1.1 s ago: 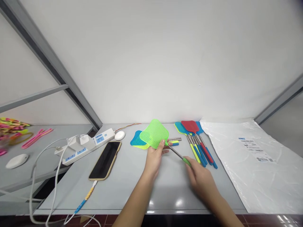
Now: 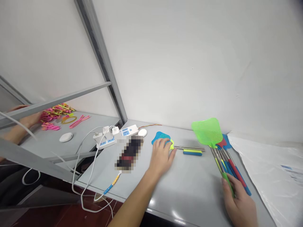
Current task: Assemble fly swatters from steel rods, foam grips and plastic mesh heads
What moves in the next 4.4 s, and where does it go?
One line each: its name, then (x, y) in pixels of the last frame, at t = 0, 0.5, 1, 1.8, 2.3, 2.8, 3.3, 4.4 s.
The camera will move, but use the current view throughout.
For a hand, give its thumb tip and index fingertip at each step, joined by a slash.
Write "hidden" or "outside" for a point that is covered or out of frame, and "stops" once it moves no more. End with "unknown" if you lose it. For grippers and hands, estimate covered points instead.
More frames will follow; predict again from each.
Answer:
green fly swatter: (214, 148) (196, 151) (199, 152) (225, 144) (222, 145) stops
blue mesh swatter head: (160, 137) (160, 137) (160, 137) (160, 137) (166, 136) (166, 138) (166, 134) (170, 163)
steel rod: (189, 148) (189, 148) (189, 148) (189, 148) (189, 148) (189, 148) (184, 147) (198, 181)
left hand: (175, 149)/(174, 144) (177, 137)/(190, 133) (179, 136)/(181, 128) (186, 149)/(186, 146) (169, 142)/(169, 140) (171, 143)/(167, 133) (167, 138)/(167, 130) (175, 174)/(181, 164)
right hand: (223, 182)/(224, 176) (218, 182)/(216, 177) (223, 183)/(219, 177) (240, 162)/(241, 166) (231, 161)/(232, 163) (192, 150)/(192, 150) (190, 145)/(190, 147) (206, 190)/(205, 186)

